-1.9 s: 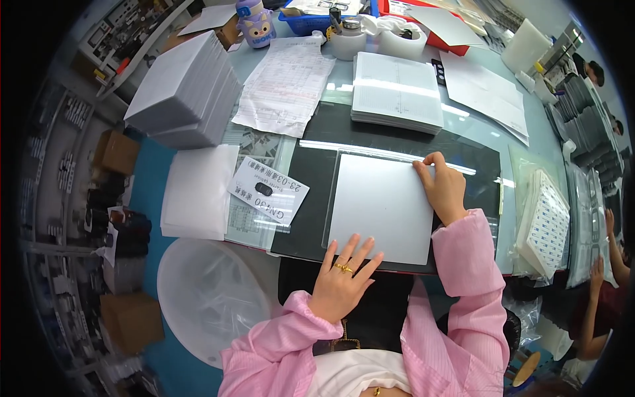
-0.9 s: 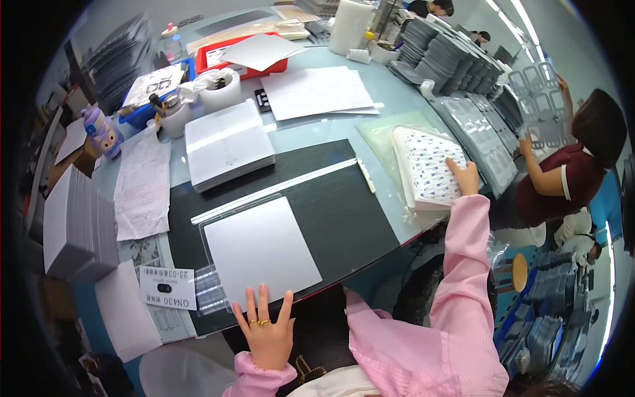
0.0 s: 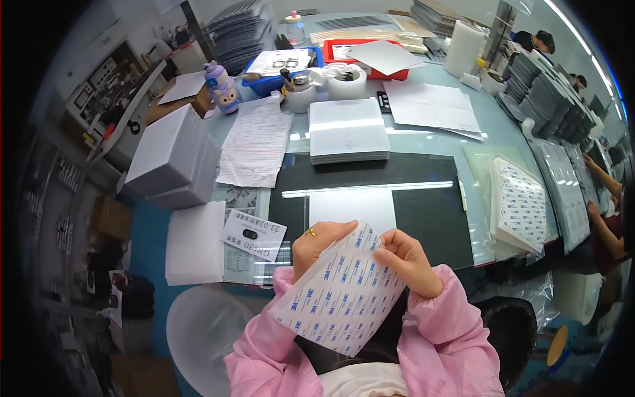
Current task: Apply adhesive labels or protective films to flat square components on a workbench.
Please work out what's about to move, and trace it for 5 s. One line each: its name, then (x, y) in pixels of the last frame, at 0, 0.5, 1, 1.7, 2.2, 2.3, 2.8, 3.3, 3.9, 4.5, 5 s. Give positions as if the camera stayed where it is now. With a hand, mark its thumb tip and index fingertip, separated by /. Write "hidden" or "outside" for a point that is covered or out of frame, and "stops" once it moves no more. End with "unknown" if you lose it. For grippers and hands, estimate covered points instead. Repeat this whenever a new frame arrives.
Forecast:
3M printed adhesive sheet: (342, 291) (332, 297) (453, 158) (412, 217) (387, 205) (375, 214) (348, 217) (349, 226) stops
translucent white release liner: hidden (260, 295) (219, 243) (196, 247) stops
white GN430 scraper card: (253, 235) (253, 235) (253, 235) (253, 235) (263, 239) (263, 240) (267, 245) stops
left hand: (358, 251)/(352, 220) (333, 272)/(347, 258) (171, 277)/(173, 273) (249, 252)/(231, 242) (297, 278)/(295, 265) (313, 278)/(305, 255) (325, 255)/(301, 227) (305, 282)/(300, 278) (317, 290)/(315, 284) (316, 290)/(313, 283) (313, 292)/(315, 279)
right hand: (376, 251)/(375, 248) (368, 266)/(368, 254) (521, 177)/(516, 170) (496, 197)/(492, 192) (475, 202)/(473, 197) (462, 206)/(460, 201) (391, 211)/(398, 184) (388, 223)/(394, 199) stops

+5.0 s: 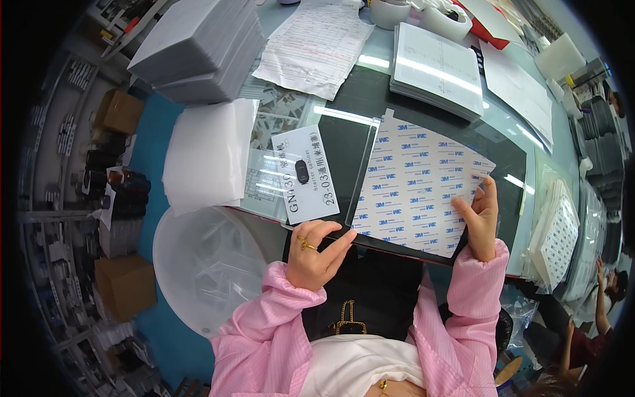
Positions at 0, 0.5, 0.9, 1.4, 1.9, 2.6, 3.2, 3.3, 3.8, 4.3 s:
white GN430 scraper card: (305, 174) (305, 174) (305, 174) (305, 174) (305, 174) (305, 174) (305, 174) (305, 171) (345, 253) (390, 213)
left hand: (343, 245)/(353, 232) (345, 245)/(355, 233) (343, 246)/(355, 235) (359, 251)/(374, 241) (384, 259)/(399, 247) (407, 267)/(422, 253) (390, 255)/(396, 223) (341, 234)/(325, 174) (330, 261)/(345, 255) (389, 228)/(401, 219)
right hand: (454, 200)/(469, 174) (451, 204)/(468, 176) (449, 202)/(467, 175) (446, 203)/(465, 175) (443, 202)/(464, 178) (439, 203)/(461, 177) (459, 198)/(467, 178) (460, 198)/(467, 178) (463, 194)/(466, 178) (462, 190)/(466, 177)

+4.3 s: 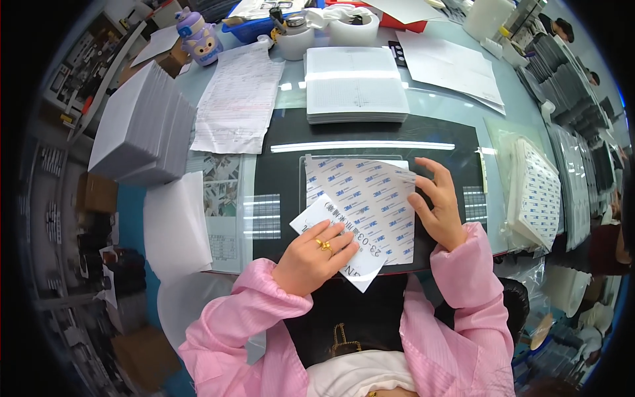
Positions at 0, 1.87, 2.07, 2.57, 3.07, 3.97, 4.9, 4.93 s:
white GN430 scraper card: (339, 241) (357, 245) (325, 226) (282, 213) (310, 208) (400, 282) (213, 287) (213, 287)
left hand: (343, 255)/(352, 244) (352, 245)/(350, 247) (320, 224)/(316, 228) (290, 210)/(288, 214) (312, 204)/(324, 194) (379, 285)/(391, 274) (387, 275)/(372, 230) (388, 276)/(373, 229)
right hand: (409, 194)/(409, 179) (478, 156)/(475, 147) (470, 158)/(468, 147) (476, 157)/(476, 147) (470, 157)/(472, 145) (464, 160)/(467, 147) (438, 188)/(436, 165) (440, 189)/(434, 166)

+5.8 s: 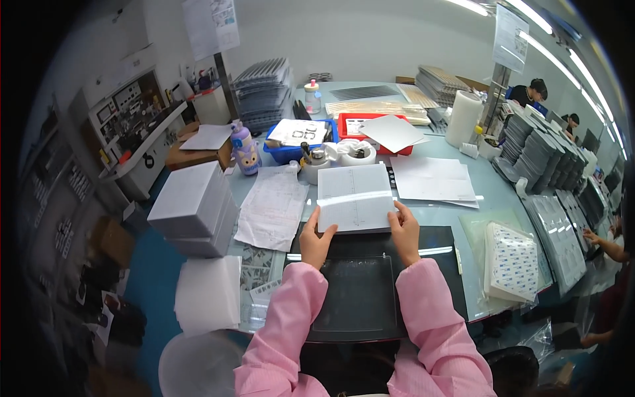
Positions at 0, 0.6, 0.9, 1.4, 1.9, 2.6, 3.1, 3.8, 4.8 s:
white square grid panel: (186, 191) (186, 191) (186, 191) (186, 191) (185, 189) (200, 203) (353, 285) (362, 296) (363, 296)
left hand: (332, 227)/(318, 209) (335, 227)/(322, 215) (337, 232)/(323, 218) (200, 209)/(195, 206) (194, 211)/(193, 207) (203, 232)/(209, 218) (370, 329)/(381, 313) (324, 322)/(323, 308) (322, 319)/(322, 306)
right hand: (390, 214)/(393, 204) (378, 226)/(388, 209) (382, 225)/(392, 209) (406, 235)/(406, 227) (401, 241)/(400, 233) (399, 243)/(398, 234) (392, 243)/(375, 252) (392, 246)/(383, 254) (389, 248)/(381, 252)

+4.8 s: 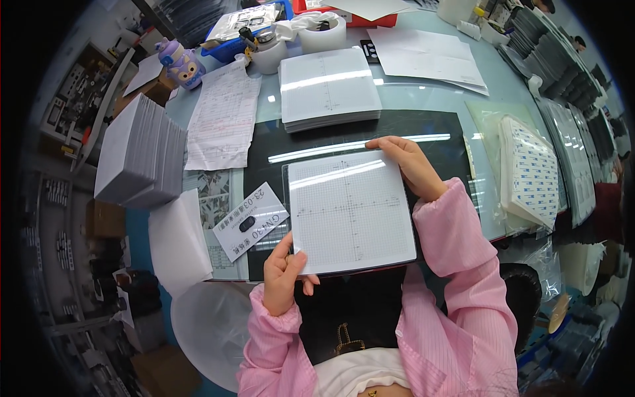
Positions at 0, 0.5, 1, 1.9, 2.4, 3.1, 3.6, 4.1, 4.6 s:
white square grid panel: (350, 211) (325, 195) (326, 196) (347, 207) (356, 195) (361, 193) (362, 195) (364, 193) (376, 193)
left hand: (300, 252)/(301, 230) (304, 251)/(291, 227) (304, 252)/(290, 226) (303, 253)/(303, 228) (294, 248)/(310, 234) (299, 250)/(310, 249) (299, 254)/(308, 255) (304, 255)/(311, 257) (336, 264)/(340, 258)
right hand: (378, 142)/(368, 147) (349, 212)/(376, 137) (354, 209)/(375, 134) (392, 149)/(381, 145) (404, 137)/(393, 134) (407, 135)/(396, 132) (411, 135)/(399, 131) (413, 133)/(403, 131) (409, 135)/(397, 135)

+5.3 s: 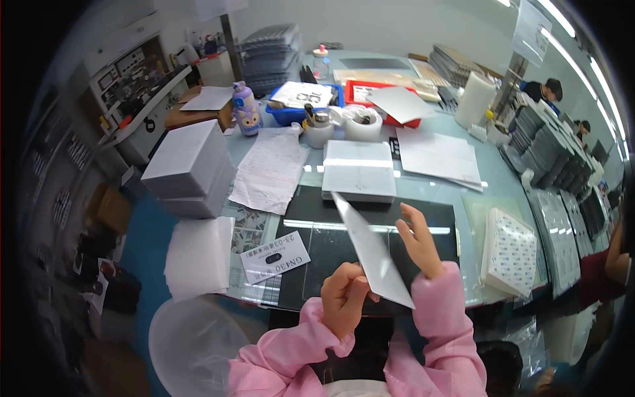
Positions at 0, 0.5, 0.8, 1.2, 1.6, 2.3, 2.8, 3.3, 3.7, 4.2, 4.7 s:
white square grid panel: (373, 254) (326, 271) (386, 195) (408, 217) (445, 256) (448, 257) (405, 263) (430, 268) (354, 270) stops
clear protective film: hidden (365, 255) (330, 254) (110, 329) hidden hidden hidden hidden hidden hidden hidden
left hand: (365, 275)/(371, 280) (402, 288)/(397, 287) (264, 308)/(266, 323) (142, 340)/(143, 343) (220, 348)/(221, 352) (402, 297)/(412, 299) (357, 261)/(362, 257) (381, 275)/(387, 272) (379, 341)/(388, 330) (364, 332)/(371, 306) (363, 332)/(372, 305)
right hand: (400, 224)/(400, 209) (374, 189)/(376, 205) (414, 153)/(420, 170) (448, 175)/(435, 201) (446, 191)/(434, 218) (457, 190)/(439, 221) (417, 193)/(392, 210) (395, 201)/(389, 239) (369, 218)/(385, 231) (365, 222)/(376, 225) (493, 211)/(506, 206)

